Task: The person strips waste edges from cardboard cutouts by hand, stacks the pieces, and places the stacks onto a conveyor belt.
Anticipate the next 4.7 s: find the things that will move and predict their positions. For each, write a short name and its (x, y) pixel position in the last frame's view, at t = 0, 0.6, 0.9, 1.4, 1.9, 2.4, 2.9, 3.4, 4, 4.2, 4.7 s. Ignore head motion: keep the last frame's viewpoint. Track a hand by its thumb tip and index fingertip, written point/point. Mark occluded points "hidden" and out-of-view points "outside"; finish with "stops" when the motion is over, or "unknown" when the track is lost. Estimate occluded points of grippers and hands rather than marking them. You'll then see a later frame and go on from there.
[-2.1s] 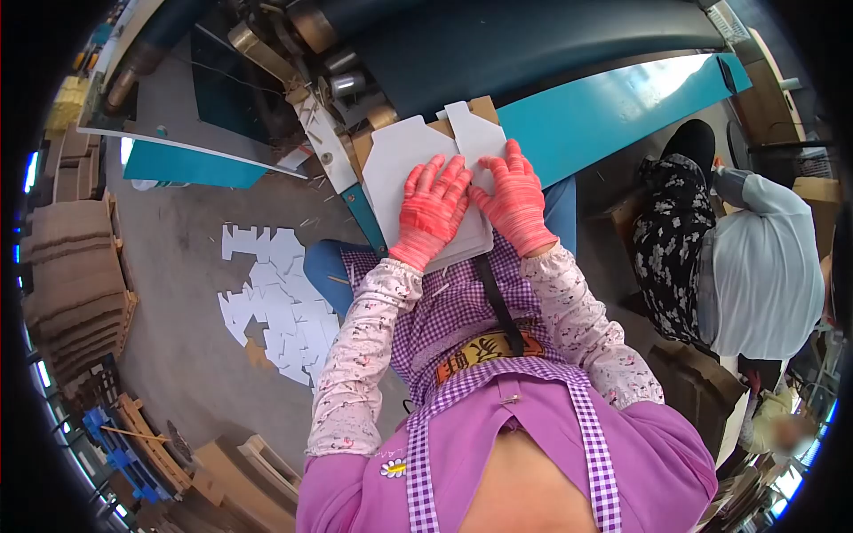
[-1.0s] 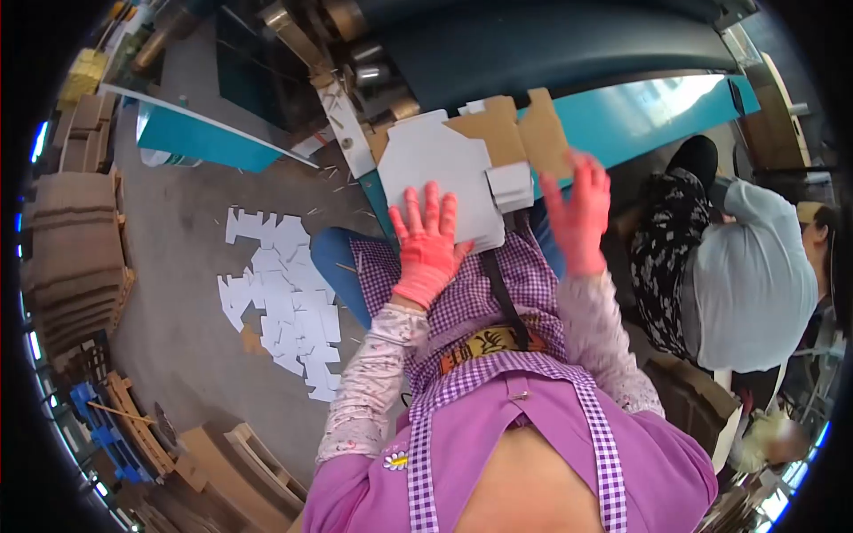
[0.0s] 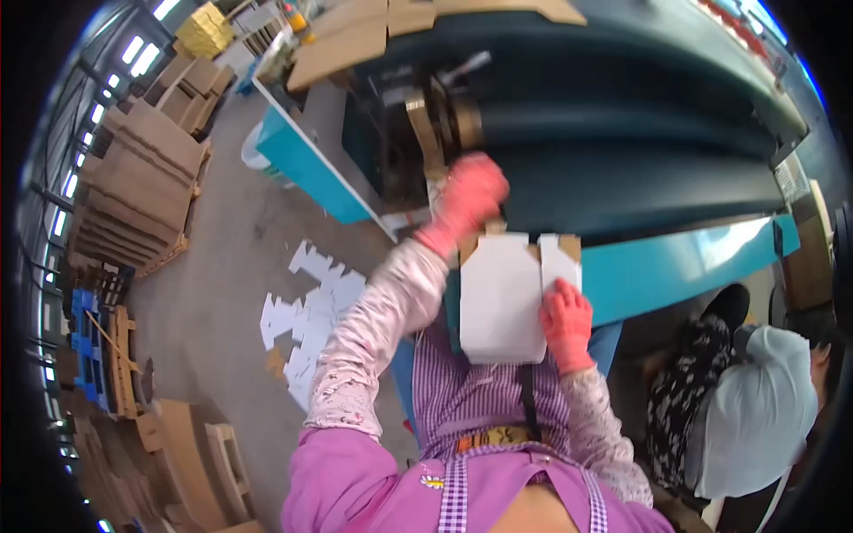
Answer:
brown and white cardboard cutout: (407, 20) (534, 280) (517, 291) (514, 292) (514, 292) hidden hidden hidden hidden hidden hidden
brown and white cardboard cutout: hidden hidden hidden hidden (410, 22) (538, 277) (518, 283) (524, 289) hidden hidden hidden
brown and white cardboard cutout: hidden hidden hidden hidden hidden hidden hidden (438, 21) (539, 210) (549, 281) (523, 282)
left hand: (503, 199)/(504, 188) (494, 345)/(503, 308) (512, 314)/(518, 296) (523, 307)/(538, 292) (329, 59)/(340, 57) (509, 334)/(510, 303) (527, 303)/(541, 285) (495, 177)/(503, 163) (455, 287)/(455, 262) (497, 342)/(504, 314) (524, 288)/(538, 270)
right hand: (544, 312)/(548, 296) (597, 309)/(624, 293) (545, 318)/(558, 296) (547, 310)/(558, 283) (543, 312)/(546, 291) (596, 301)/(609, 289) (542, 308)/(558, 283) (556, 306)/(558, 299) (535, 313)/(540, 306) (587, 325)/(599, 317) (552, 307)/(559, 280)

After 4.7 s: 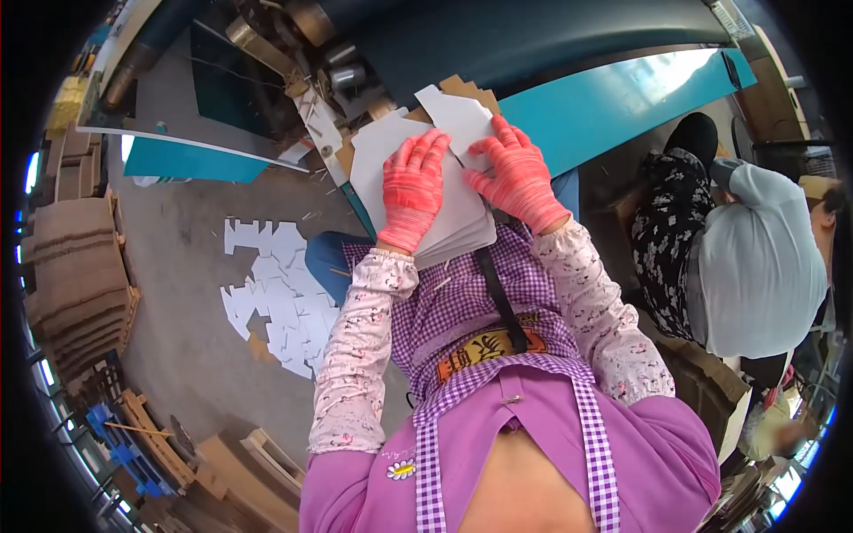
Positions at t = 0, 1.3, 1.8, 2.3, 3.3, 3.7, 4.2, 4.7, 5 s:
brown and white cardboard cutout: hidden (369, 103) (417, 157) (418, 164) hidden hidden hidden hidden hidden
brown and white cardboard cutout: hidden hidden hidden hidden hidden hidden (149, 2) (435, 132) (415, 145)
left hand: (436, 168)/(443, 141) (333, 197)/(305, 162) (429, 176)/(425, 148) (434, 166)/(442, 136) (423, 184)/(419, 166) (434, 160)/(443, 131) (134, 36)/(153, 26) (433, 216)/(408, 176) (429, 155)/(427, 130)
right hand: (478, 178)/(477, 145) (481, 201)/(479, 180) (467, 175)/(473, 143) (465, 168)/(463, 151) (505, 149)/(504, 126) (465, 163)/(473, 129) (465, 159)/(462, 148) (530, 134)/(549, 112) (475, 160)/(476, 132)

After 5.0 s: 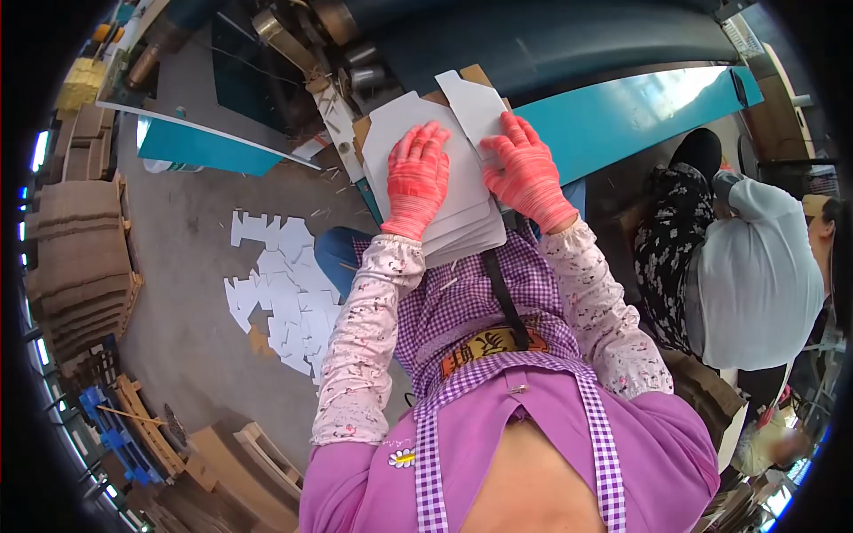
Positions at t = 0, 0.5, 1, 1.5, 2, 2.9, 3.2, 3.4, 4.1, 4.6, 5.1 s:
stack of folded white cardboard cutouts: (437, 176) (438, 174) (437, 174) (436, 191) (432, 178) (436, 180) (435, 176) (435, 178) (434, 175) (431, 174) (454, 171)
brown and white cardboard cutout: hidden hidden (168, 1) (449, 142) (428, 152) (433, 159) (430, 161) (428, 160) hidden hidden hidden
brown and white cardboard cutout: hidden hidden hidden hidden hidden hidden outside outside (429, 148) (428, 146) (464, 146)
left hand: (445, 157)/(445, 133) (454, 157)/(465, 131) (189, 11)/(201, 8) (444, 225)/(425, 180) (442, 160)/(446, 134) (451, 171)/(463, 142) (250, 44)/(262, 38) (150, 36)/(159, 29) (444, 171)/(448, 148) (444, 177)/(455, 147) (448, 170)/(450, 145)
right hand: (489, 164)/(491, 137) (489, 152)/(496, 121) (480, 171)/(472, 157) (547, 162)/(560, 138) (477, 171)/(482, 146) (505, 131)/(512, 128) (478, 166)/(481, 159) (480, 165)/(483, 160) (484, 177)/(488, 141) (477, 186)/(480, 147) (480, 161)/(495, 134)

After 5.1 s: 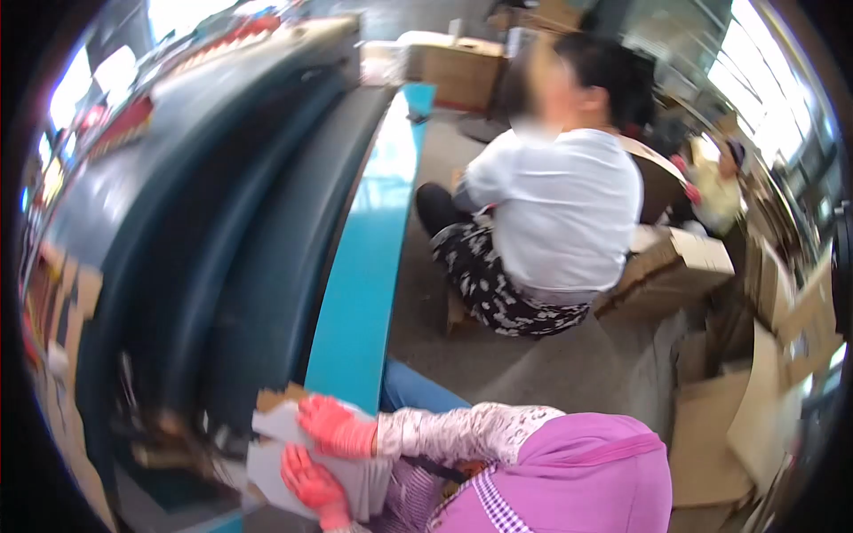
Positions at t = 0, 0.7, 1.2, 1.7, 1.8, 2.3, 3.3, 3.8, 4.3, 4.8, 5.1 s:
stack of folded white cardboard cutouts: (317, 460) (304, 474) (309, 464) (320, 457) (319, 457) (309, 468) (312, 477) (315, 476) (315, 471) (313, 482) (313, 471)
brown and white cardboard cutout: (300, 453) (283, 472) (289, 462) (305, 452) (304, 452) (292, 470) hidden hidden hidden hidden hidden
brown and white cardboard cutout: hidden hidden hidden (70, 416) (70, 416) (70, 416) (301, 481) (302, 479) (302, 479) hidden hidden
right hand: (320, 440)/(308, 418) (321, 435)/(302, 422) (316, 446)/(306, 442) (313, 445)/(304, 440) (313, 445)/(304, 440) (317, 439)/(305, 438) (329, 457)/(306, 433) (332, 449)/(308, 428) (324, 446)/(312, 443) (354, 471)/(345, 467) (328, 428)/(313, 404)

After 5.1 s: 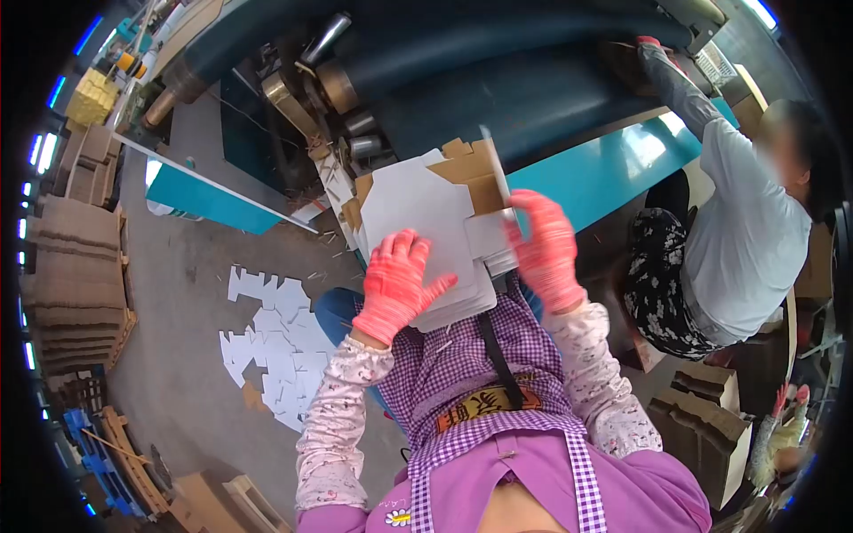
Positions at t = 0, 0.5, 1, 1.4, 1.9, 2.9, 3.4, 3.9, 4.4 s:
stack of folded white cardboard cutouts: (433, 243) (428, 236) (432, 237) (432, 236) (430, 240) (432, 224) (447, 232) (455, 231) (480, 233)
brown and white cardboard cutout: hidden hidden (239, 6) (239, 6) (362, 162) (431, 204) (443, 205) (453, 201) hidden
left hand: (446, 280)/(424, 239) (461, 282)/(453, 227) (368, 227)/(342, 208) (278, 168)/(261, 157) (304, 259)/(288, 230) (451, 218)/(466, 194) (451, 217)/(468, 195) (450, 220)/(468, 196) (470, 239)/(462, 201)
right hand: (504, 226)/(519, 197) (472, 239)/(482, 203) (478, 227)/(488, 190) (480, 222)/(472, 209) (476, 237)/(471, 225) (477, 226)/(488, 189) (514, 185)/(503, 208) (507, 177)/(498, 214) (529, 212)/(500, 207)

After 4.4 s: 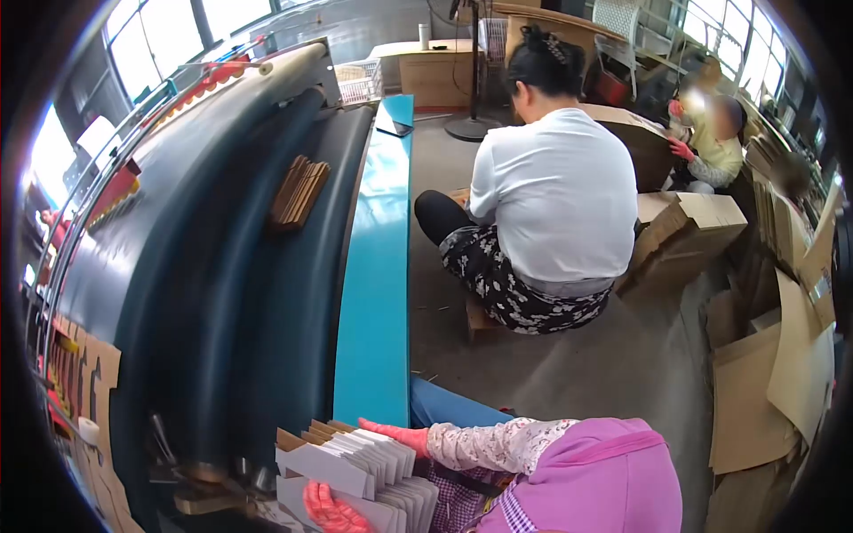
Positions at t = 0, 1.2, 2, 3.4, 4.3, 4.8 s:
stack of folded white cardboard cutouts: (353, 480) (379, 447) (361, 444) (303, 366) (285, 349) (282, 352)
right hand: (360, 424)/(346, 444) (380, 428)/(371, 430) (378, 431)/(367, 409) (345, 329)/(329, 335) (331, 349)/(325, 346) (363, 398)/(361, 392)

